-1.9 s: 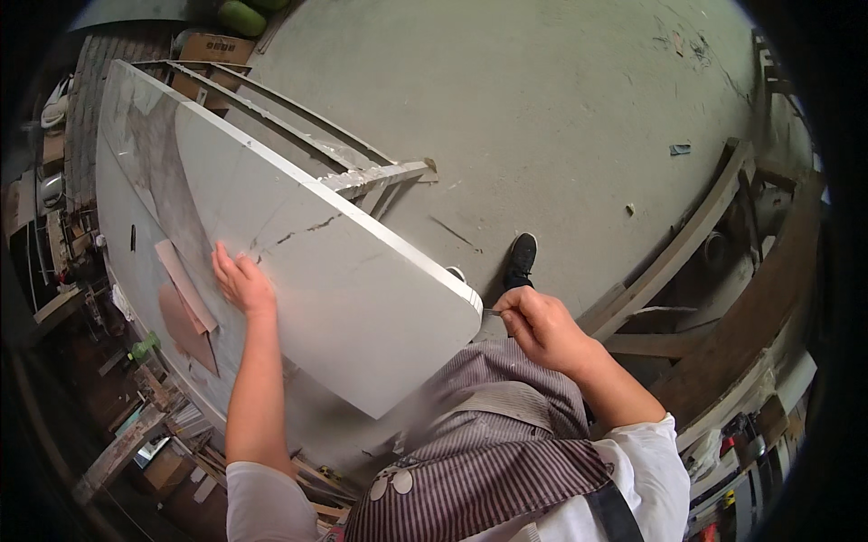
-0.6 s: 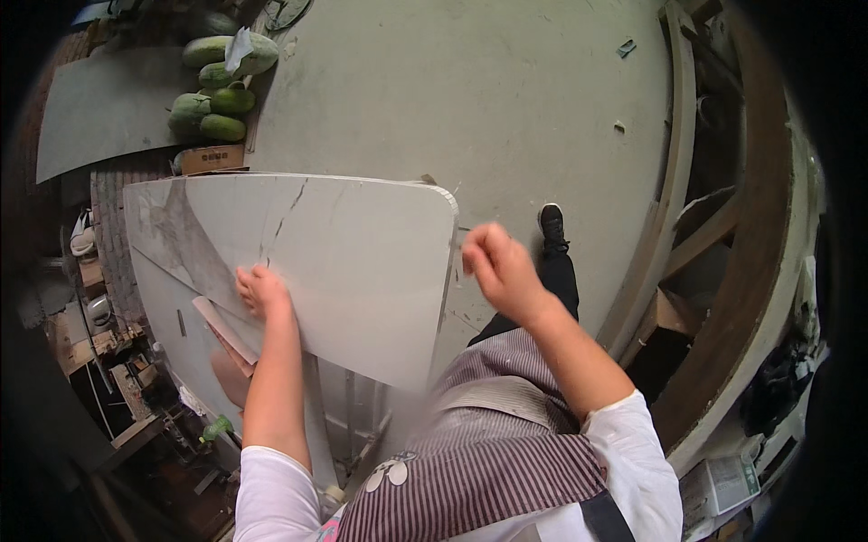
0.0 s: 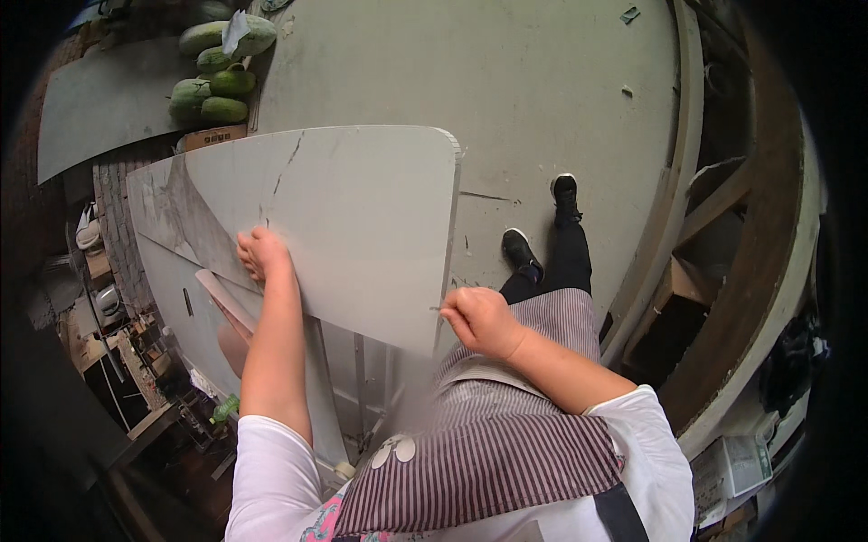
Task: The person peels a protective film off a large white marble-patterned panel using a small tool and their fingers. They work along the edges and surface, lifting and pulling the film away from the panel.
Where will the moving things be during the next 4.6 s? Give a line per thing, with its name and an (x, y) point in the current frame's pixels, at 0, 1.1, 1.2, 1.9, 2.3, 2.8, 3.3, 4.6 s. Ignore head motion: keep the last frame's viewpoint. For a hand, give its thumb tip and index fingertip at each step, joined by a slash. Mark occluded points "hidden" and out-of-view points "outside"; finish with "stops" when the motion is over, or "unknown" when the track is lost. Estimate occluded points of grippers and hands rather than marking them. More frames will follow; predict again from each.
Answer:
small metal blade: (437, 309) (524, 287) (542, 278) (620, 185) (570, 92) (355, 130) hidden (209, 157)
left hand: (253, 230)/(238, 235) (308, 197)/(270, 187) (328, 187)/(287, 174) (471, 158)/(423, 124) (457, 374)/(418, 371) (300, 204)/(267, 211) (297, 191)/(268, 200) (257, 227)/(245, 245)
right hand: (443, 314)/(450, 308) (527, 303)/(533, 298) (550, 279)/(555, 277) (625, 186)/(633, 187) (584, 90)/(586, 86) (356, 114)/(362, 107) (430, 89)/(429, 90) (205, 154)/(214, 154)

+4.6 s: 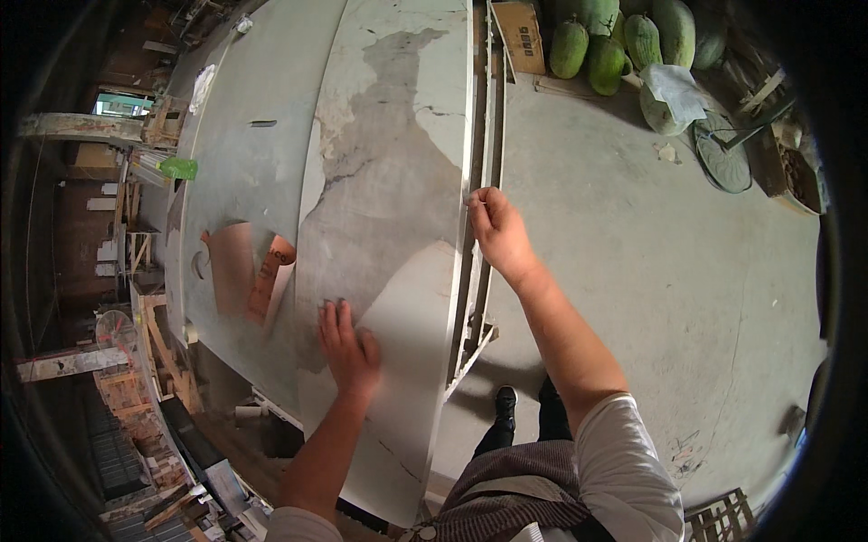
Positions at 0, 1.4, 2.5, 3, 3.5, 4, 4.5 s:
small metal blade: (469, 201) (465, 196) (469, 191) (468, 195) (469, 204) (464, 243) (460, 275)
right hand: (472, 201)/(473, 204) (473, 204)/(475, 202) (473, 198)/(477, 196) (474, 202)/(477, 201) (473, 209)/(475, 207) (469, 253)/(472, 248) (465, 285)/(469, 283)

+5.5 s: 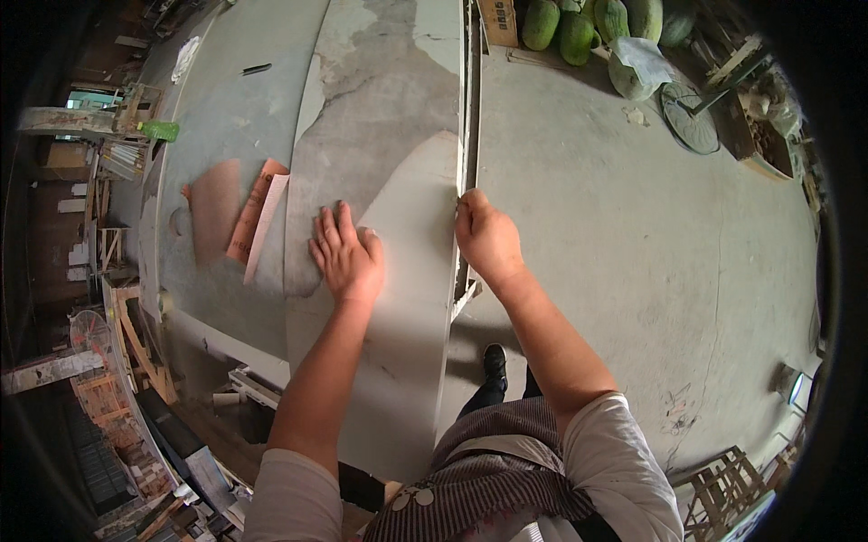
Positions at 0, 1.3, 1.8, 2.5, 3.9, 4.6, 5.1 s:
small metal blade: (458, 199) (448, 327) (445, 355) (441, 387) hidden hidden (629, 304)
right hand: (463, 208)/(465, 207) (452, 338)/(455, 334) (447, 365)/(451, 361) (444, 395)/(450, 396) (512, 437)/(514, 434) (571, 397)/(570, 395) (633, 311)/(632, 309)

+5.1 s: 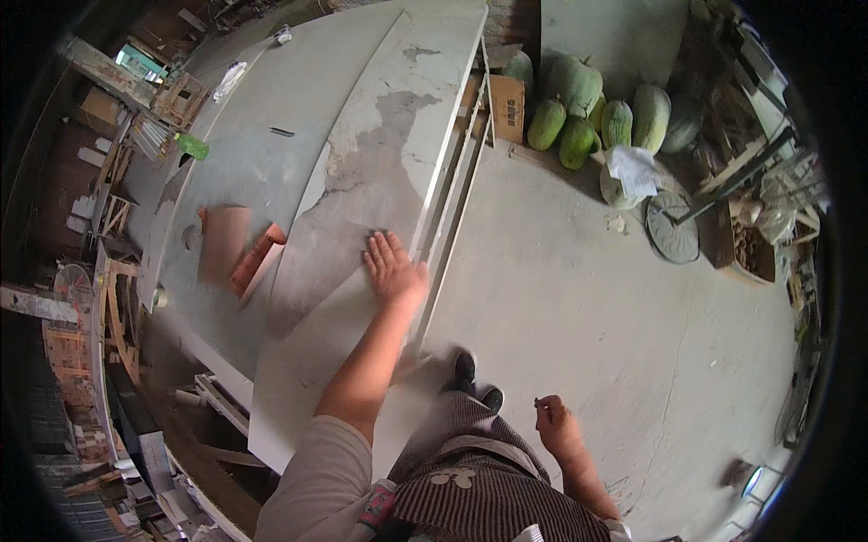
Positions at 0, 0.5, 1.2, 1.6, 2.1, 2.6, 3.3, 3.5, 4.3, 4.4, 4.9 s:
small metal blade: (538, 402) (554, 276) (501, 135) (468, 215) (426, 244) (414, 239) (414, 239) (415, 236) (424, 214) (420, 217) (420, 220)
left hand: (420, 260)/(385, 231) (497, 281)/(486, 286) (523, 133)/(517, 126) (471, 217)/(472, 212) (429, 242)/(429, 238) (418, 236)/(421, 234) (417, 231)/(423, 232) (419, 227)/(425, 228) (428, 207)/(433, 208) stops
right hand: (540, 408)/(541, 406) (557, 279)/(557, 276) (515, 133)/(498, 131) (506, 121)/(511, 126) (394, 123)/(369, 127) (379, 119)/(357, 126) stops

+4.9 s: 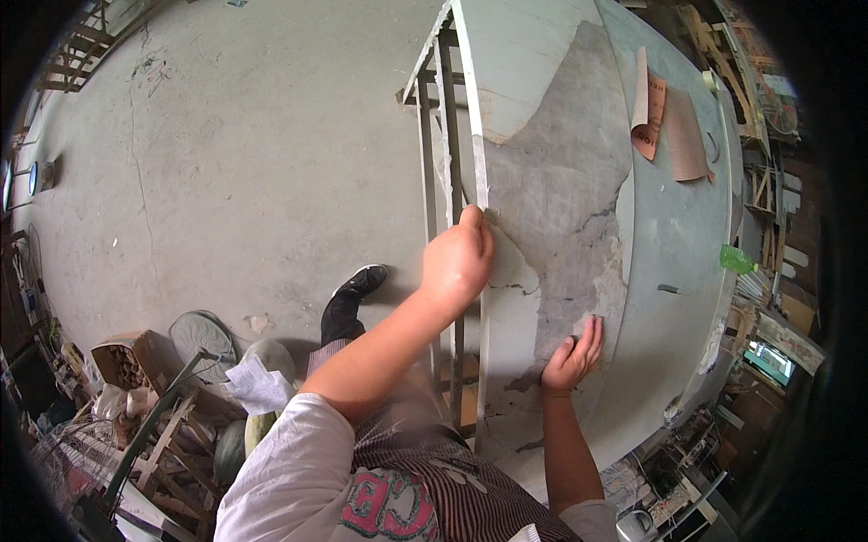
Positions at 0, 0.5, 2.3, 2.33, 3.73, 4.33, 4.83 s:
small metal blade: (484, 211) (486, 217) (481, 219) (481, 219) (482, 220) (484, 232) (486, 268)
left hand: (483, 226)/(473, 227) (483, 234)/(472, 234) (478, 230)/(472, 227) (478, 229)/(472, 226) (479, 234)/(472, 232) (481, 245)/(473, 245) (483, 285)/(475, 280)

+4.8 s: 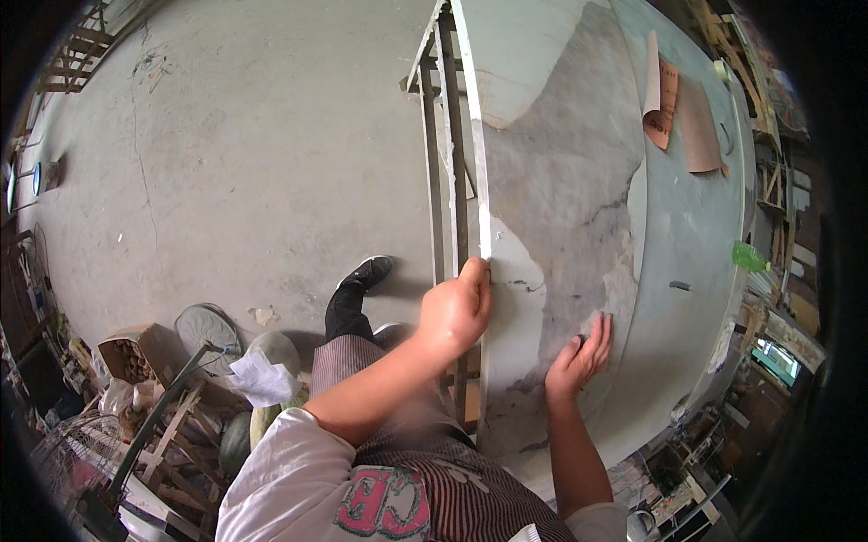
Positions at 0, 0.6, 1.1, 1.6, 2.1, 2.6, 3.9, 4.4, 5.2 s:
small metal blade: (488, 262) (488, 289) (487, 316) (486, 352) (472, 362) (458, 372) (357, 354) (375, 351) (481, 375)
left hand: (485, 280)/(477, 275) (484, 309)/(478, 301) (484, 333)/(479, 327) (484, 368)/(478, 361) (464, 395)/(462, 392) (454, 379)/(449, 377) (454, 184)/(531, 211) (475, 351)/(476, 368) (539, 369)/(546, 396)
right hand: (576, 339)/(601, 315) (576, 335)/(602, 311) (577, 329)/(603, 307) (577, 323)/(603, 302) (577, 318)/(603, 298) (572, 314)/(596, 296) (352, 362)/(349, 338) (370, 347)/(374, 334) (471, 374)/(472, 368)

